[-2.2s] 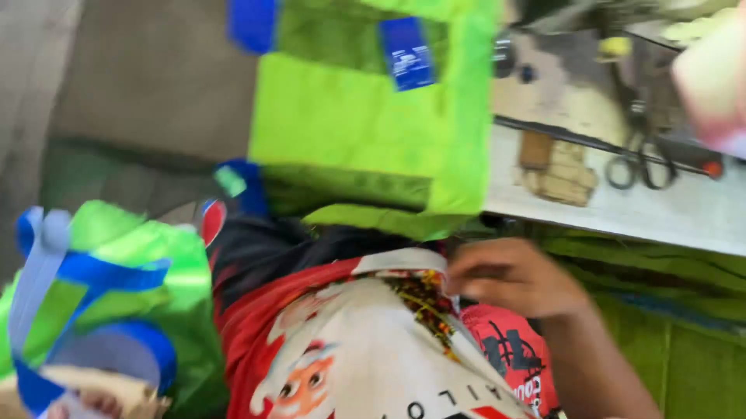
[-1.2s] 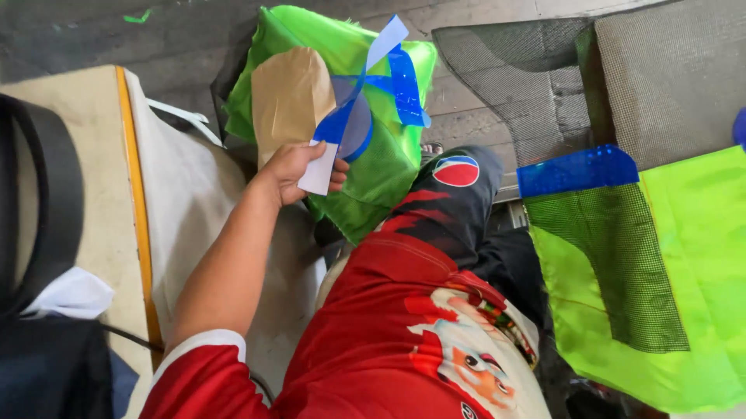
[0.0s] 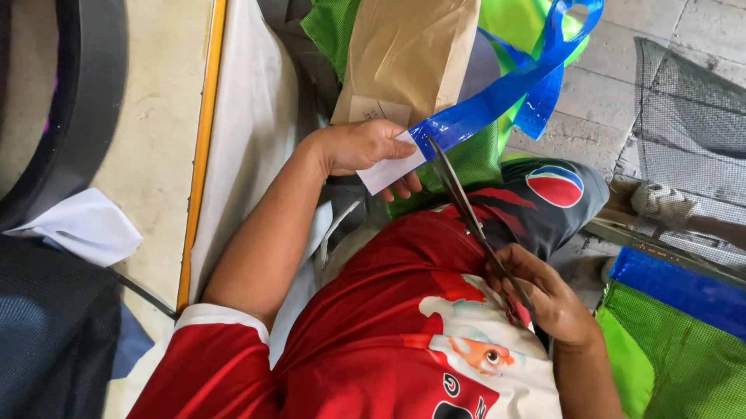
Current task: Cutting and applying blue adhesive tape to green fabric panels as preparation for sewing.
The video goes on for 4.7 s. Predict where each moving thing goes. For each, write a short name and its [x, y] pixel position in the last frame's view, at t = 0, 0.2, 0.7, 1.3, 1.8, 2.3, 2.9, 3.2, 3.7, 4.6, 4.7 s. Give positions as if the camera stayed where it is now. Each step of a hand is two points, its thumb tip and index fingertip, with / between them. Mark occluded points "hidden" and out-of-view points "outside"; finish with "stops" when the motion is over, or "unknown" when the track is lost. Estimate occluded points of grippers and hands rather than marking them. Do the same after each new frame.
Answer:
large metal scissors: [474, 226] [474, 226] [476, 238] [476, 229] [474, 229] [470, 229] [469, 222] [565, 200] [533, 62] [595, 94] [616, 105]
long blue tape strip from roll: [513, 87] [511, 95] [517, 111] [519, 115] [516, 114] [515, 113] [524, 103] [524, 103] [588, 32] [597, 92] [618, 96]
white-backed tape template piece: [390, 166] [393, 168] [400, 172] [405, 176] [404, 175] [400, 174] [398, 172] [412, 138] [438, 156] outside outside
cut blue tape piece: hidden hidden hidden hidden hidden hidden [418, 145] [430, 101] [450, 126] outside outside
left hand: [418, 149]/[416, 163] [420, 151]/[418, 164] [429, 158]/[434, 170] [432, 163]/[440, 175] [432, 162]/[438, 174] [428, 160]/[436, 172] [425, 160]/[430, 171] [439, 112]/[445, 121] [460, 128]/[465, 137] outside outside
right hand: [508, 278]/[492, 276] [511, 279]/[489, 278] [496, 284]/[481, 278] [493, 280]/[478, 274] [488, 279]/[477, 275] [485, 278]/[476, 274] [481, 278]/[477, 276] [503, 257]/[515, 245] [504, 109]/[540, 103] [527, 130]/[544, 135] [542, 140]/[554, 145]

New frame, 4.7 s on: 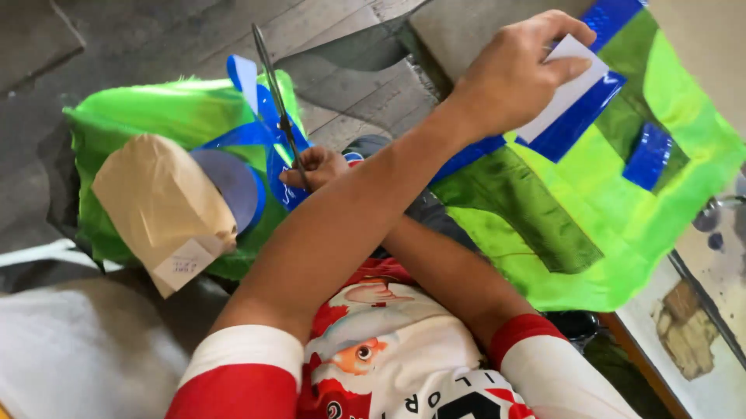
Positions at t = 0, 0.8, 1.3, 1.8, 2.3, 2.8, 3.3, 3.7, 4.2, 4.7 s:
large metal scissors: [284, 123] [310, 136] [298, 143] [299, 136] [288, 143] [284, 147] [283, 155] stops
long blue tape strip from roll: [266, 126] [273, 137] [257, 142] [261, 142] [245, 159] [249, 164] [251, 168] [253, 172] [255, 173] [255, 166]
white-backed tape template piece: [562, 91] [279, 201] [278, 209] [278, 205] [274, 205] stops
cut blue tape piece: [576, 121] [540, 124] hidden hidden hidden hidden hidden hidden hidden hidden
left hand: [574, 68]/[581, 52] [255, 180]/[262, 178] [266, 183]/[266, 180] [267, 209]/[272, 200] [268, 212]/[266, 205] [263, 211]/[261, 208] [256, 208]/[259, 205] [262, 209]/[259, 204] [263, 210]/[264, 211] [266, 196]/[267, 202]
right hand: [282, 177]/[296, 169] [282, 178]/[298, 174] [283, 188]/[299, 185] [279, 178]/[296, 175] [274, 192]/[293, 184] [279, 198]/[294, 184] [277, 210]/[292, 187] stops

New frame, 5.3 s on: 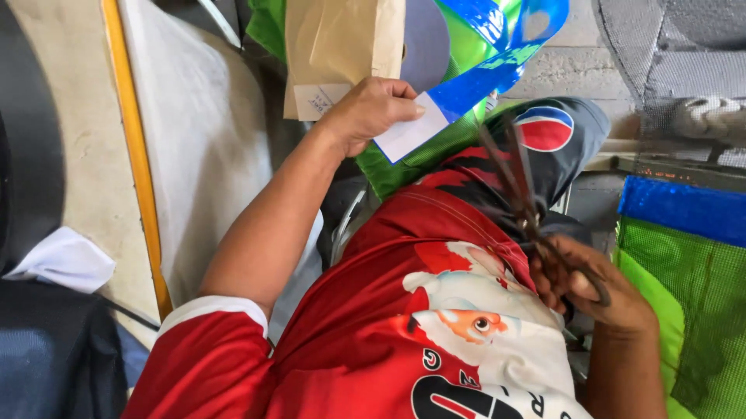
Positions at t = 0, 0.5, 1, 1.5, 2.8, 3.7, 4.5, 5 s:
large metal scissors: [529, 221] [488, 206] [495, 210] [488, 209] [483, 204] outside outside outside
long blue tape strip from roll: [495, 72] [502, 106] [503, 108] [491, 111] [489, 104] hidden [560, 110] [560, 110]
white-backed tape template piece: [411, 129] [413, 142] [421, 146] [420, 145] [417, 147] [683, 108] outside outside
cut blue tape piece: hidden hidden hidden hidden hidden [628, 120] outside outside
left hand: [420, 112]/[415, 116] [427, 128]/[423, 129] [435, 130]/[432, 131] [437, 129]/[434, 122] [435, 131]/[433, 124] [727, 84]/outside outside outside
right hand: [573, 281]/[537, 265] [525, 261]/[505, 256] [525, 271]/[506, 259] [500, 268]/[496, 261] [494, 266]/[492, 257] outside outside outside

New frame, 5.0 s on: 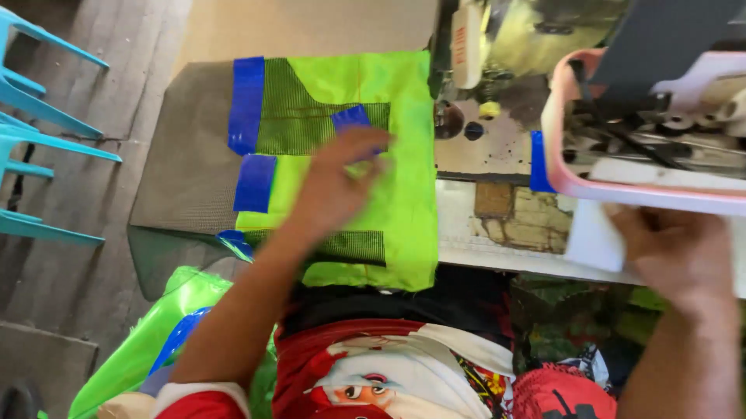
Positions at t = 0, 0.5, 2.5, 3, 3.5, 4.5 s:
white-backed tape template piece: [596, 236] [665, 251] hidden hidden hidden [682, 224]
cut blue tape piece: [255, 183] [255, 183] [255, 183] [255, 183] [258, 187] [371, 237]
cut blue tape piece: [352, 121] [352, 121] [366, 135] stops
left hand: [381, 170]/[391, 144] [291, 170]/[285, 134] [361, 161]/[372, 137] [329, 137]/[339, 122] [264, 210]/[256, 165] [372, 269]/[370, 224]
right hand: [609, 206]/[629, 229] [677, 250]/[683, 243] unknown

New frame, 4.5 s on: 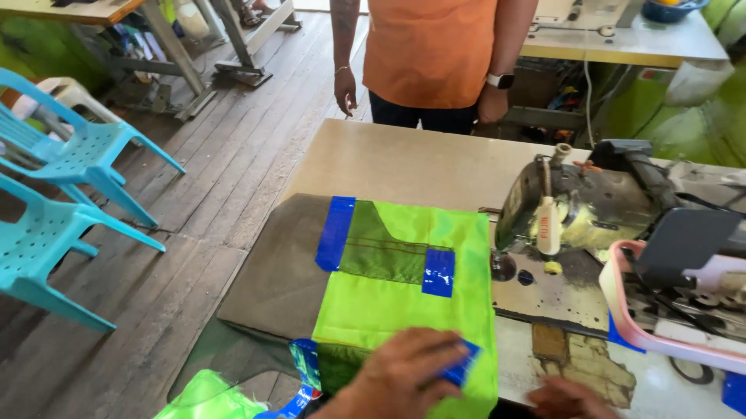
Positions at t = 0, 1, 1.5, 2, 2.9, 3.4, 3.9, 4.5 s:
cut blue tape piece: [459, 363] [734, 398] hidden hidden hidden hidden hidden hidden
cut blue tape piece: [438, 272] [438, 272] [438, 272] [438, 272] [438, 272] [439, 282] [465, 292] [451, 283]
green fabric and mesh vest panel: [361, 303] [367, 305] [362, 307] [360, 309] [361, 301] [366, 278] [382, 285] [386, 278]
left hand: [465, 394]/[466, 350] [349, 269]/[332, 239] [323, 237]/[316, 215] [334, 243]/[324, 216] [341, 246]/[333, 217] [424, 297]/[434, 256] [452, 309]/[461, 270] [456, 299]/[461, 259]
right hand: outside/[541, 377] outside outside/[522, 412] outside [503, 277]/[513, 273] [518, 283]/[521, 282] [537, 275]/[550, 280] [485, 337]/[488, 286]

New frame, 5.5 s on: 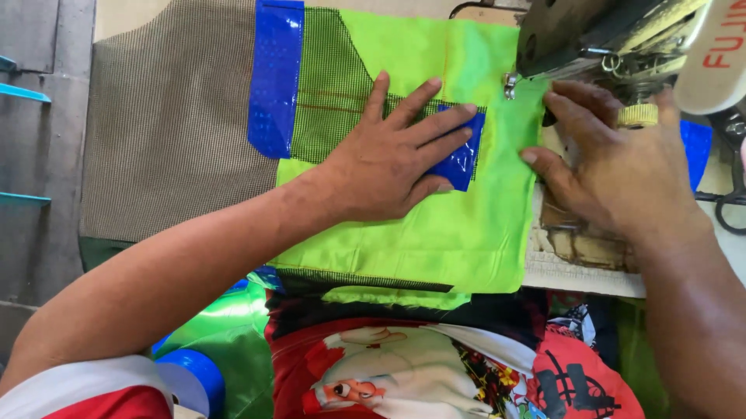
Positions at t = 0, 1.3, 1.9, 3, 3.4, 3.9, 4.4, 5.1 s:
cut blue tape piece: [459, 149] [463, 144] [461, 143] [466, 143] [465, 143] [470, 143] [479, 141] [483, 128]
green fabric and mesh vest panel: [321, 169] [321, 188] [322, 160] [322, 160] [322, 160] [325, 165] [330, 156] [328, 145]
left hand: [453, 185]/[475, 127] [439, 141]/[463, 126] [429, 132]/[457, 101] [452, 175]/[465, 127] [460, 175]/[471, 128] [457, 174]/[476, 135] [465, 169]/[489, 131] [469, 156]/[496, 118]
right hand: [532, 155]/[553, 88] [489, 187]/[481, 147] [488, 185]/[476, 145] [491, 188]/[484, 143] [491, 187]/[484, 142] [512, 172]/[533, 107] [518, 178]/[547, 98] [534, 165]/[556, 86]

